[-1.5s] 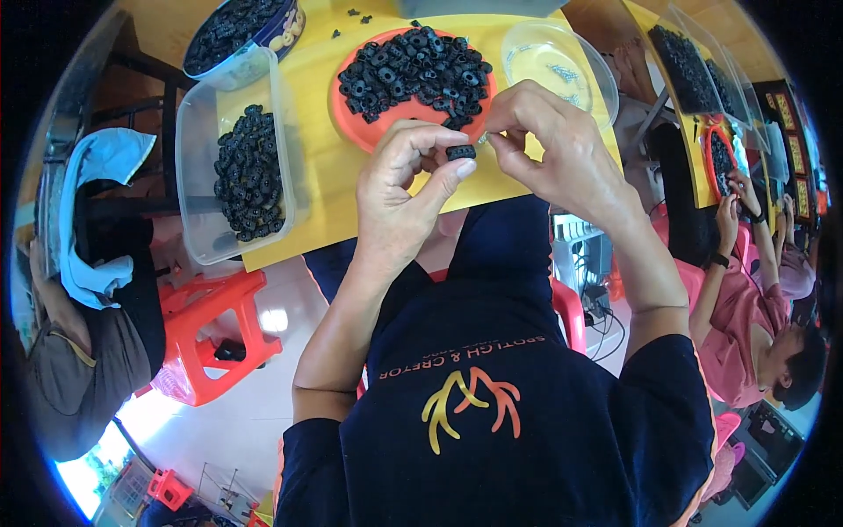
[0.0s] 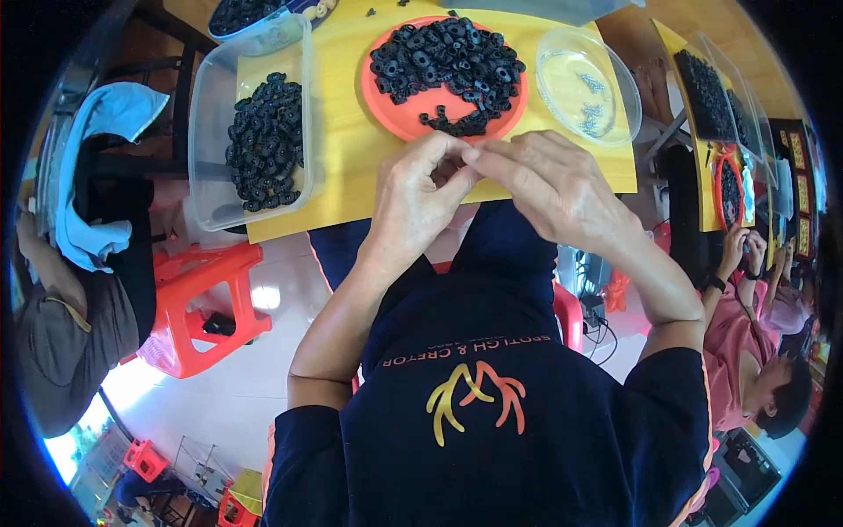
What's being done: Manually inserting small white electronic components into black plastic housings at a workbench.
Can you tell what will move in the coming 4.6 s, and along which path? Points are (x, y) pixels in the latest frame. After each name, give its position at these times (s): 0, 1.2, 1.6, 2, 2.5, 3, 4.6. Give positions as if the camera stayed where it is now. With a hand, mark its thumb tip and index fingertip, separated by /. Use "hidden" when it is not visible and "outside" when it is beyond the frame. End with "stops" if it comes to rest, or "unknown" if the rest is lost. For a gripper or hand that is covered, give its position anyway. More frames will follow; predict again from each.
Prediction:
black oval plastic housing: hidden (430, 164) (430, 150) (443, 148) (447, 147) (448, 148) (477, 171)
small black plastic plunger: hidden hidden (452, 123) (458, 141) (459, 139) (456, 139) hidden
left hand: (475, 169)/(467, 159) (432, 176)/(431, 158) (435, 161)/(433, 144) (444, 161)/(445, 139) (445, 158)/(449, 138) (443, 156)/(445, 141) (468, 175)/(473, 156)
right hand: (509, 191)/(480, 157) (454, 111)/(451, 102) (457, 130)/(456, 123) (470, 140)/(453, 128) (470, 136)/(453, 128) (469, 143)/(462, 131) (486, 169)/(474, 169)

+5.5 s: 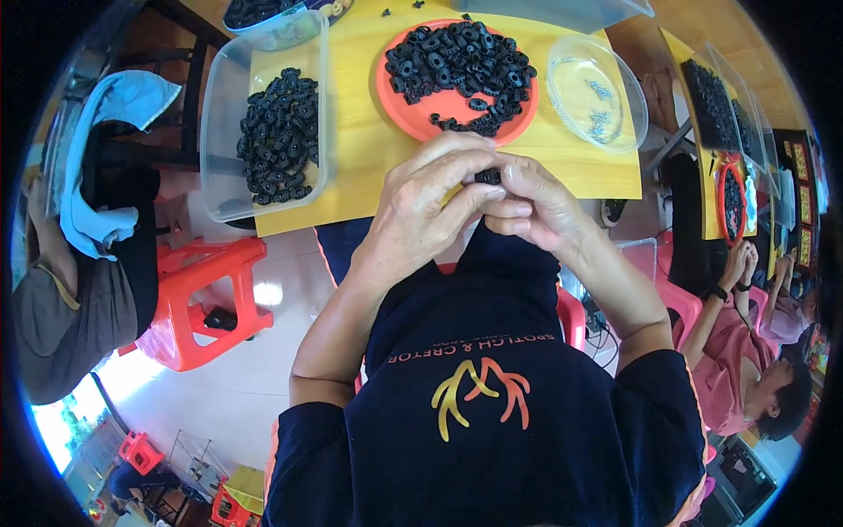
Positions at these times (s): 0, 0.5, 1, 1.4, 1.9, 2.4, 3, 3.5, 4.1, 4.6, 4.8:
black oval plastic housing: (478, 104) (478, 104) (478, 104) (478, 104) (476, 103) (474, 105) (495, 166) (487, 167) (479, 170) (482, 170) (477, 163)
left hand: (492, 187)/(495, 160) (494, 191)/(499, 165) (490, 190)/(496, 166) (493, 187)/(496, 165) (286, 128)/(266, 95) (445, 161)/(446, 145) (482, 169)/(487, 154) (477, 170)/(482, 160) (470, 172)/(473, 162) stops
right hand: (509, 164)/(475, 176) (504, 170)/(482, 180) (526, 154)/(491, 177) (519, 149)/(488, 189) (488, 105)/(488, 97) (483, 114)/(484, 104) (508, 178)/(502, 169) (603, 102)/(603, 98) (560, 71)/(561, 65) (563, 76)/(563, 66) (574, 74)/(569, 63)

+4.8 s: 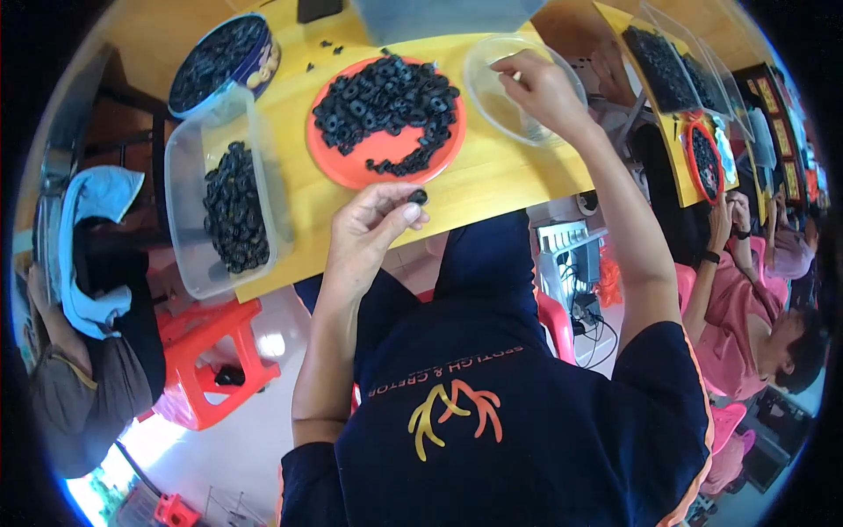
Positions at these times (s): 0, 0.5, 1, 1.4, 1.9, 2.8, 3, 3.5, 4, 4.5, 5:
black oval plastic housing: (418, 198) (416, 191) (406, 200) (386, 209) (377, 205) (389, 194) (387, 192) (388, 193) (398, 197) stops
small black plastic plunger: hidden hidden hidden hidden (374, 157) (395, 183) (393, 182) hidden hidden hidden hidden
left hand: (413, 208)/(417, 191) (415, 200)/(417, 183) (408, 207)/(409, 192) (388, 215)/(390, 201) (379, 213)/(379, 200) (389, 201)/(390, 185) (390, 196)/(391, 183) (392, 195)/(393, 182) (401, 200)/(404, 187) stops
right hand: (505, 79)/(499, 68) (441, 180)/(427, 163) (432, 201)/(415, 184) (418, 173)/(408, 162) (379, 155)/(380, 144) (400, 180)/(393, 176) (398, 182)/(397, 179) (398, 181)/(400, 166) (417, 190)/(434, 181) (419, 194)/(440, 183) (416, 195)/(433, 185)

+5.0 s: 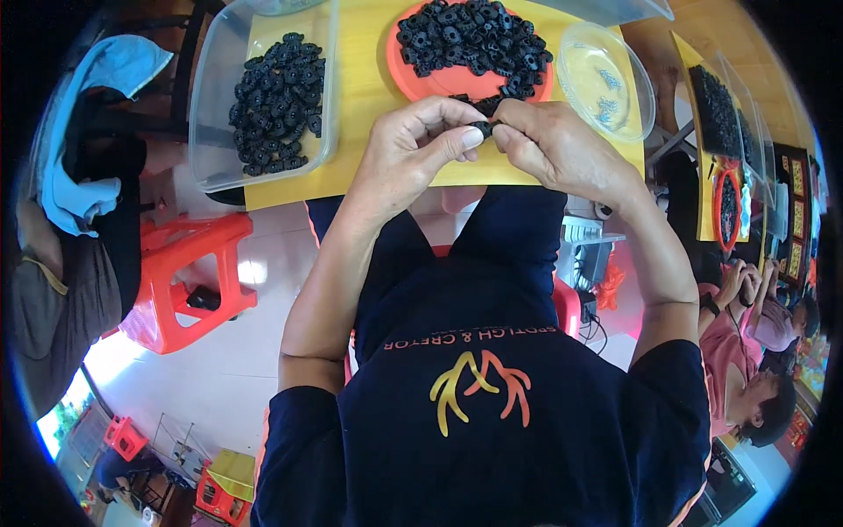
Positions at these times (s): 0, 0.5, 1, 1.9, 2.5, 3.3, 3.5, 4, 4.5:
black oval plastic housing: (479, 129) (478, 136) (477, 132) (492, 159) (505, 153) (516, 157) (511, 151) hidden hidden
left hand: (477, 135)/(482, 123) (479, 141)/(483, 130) (469, 135)/(474, 121) (495, 170)/(502, 138) (498, 166)/(506, 135) (504, 168)/(518, 139) (500, 163)/(517, 135) (269, 96)/(256, 54) (454, 162)/(457, 133)
right hand: (498, 136)/(512, 134) (497, 142)/(517, 140) (497, 136)/(492, 157) (510, 143)/(488, 156) (538, 125)/(500, 141) (546, 141)/(517, 167) (541, 137)/(509, 161) (510, 90)/(503, 81) (483, 87)/(484, 74)

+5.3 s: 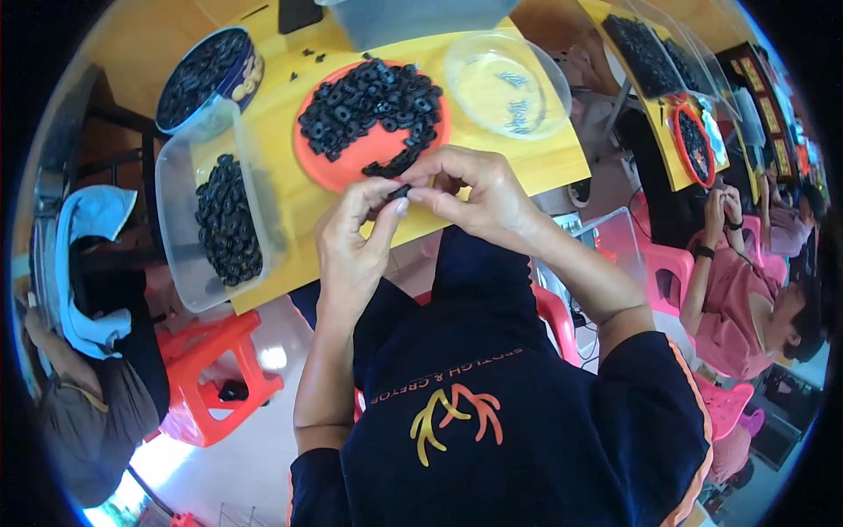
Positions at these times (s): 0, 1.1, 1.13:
black oval plastic housing: (399, 194) (375, 195) (375, 194)
left hand: (395, 202)/(394, 181) (377, 203)/(374, 186) (378, 202)/(374, 185)
right hand: (422, 193)/(415, 181) (459, 88)/(464, 79) (459, 88)/(464, 79)

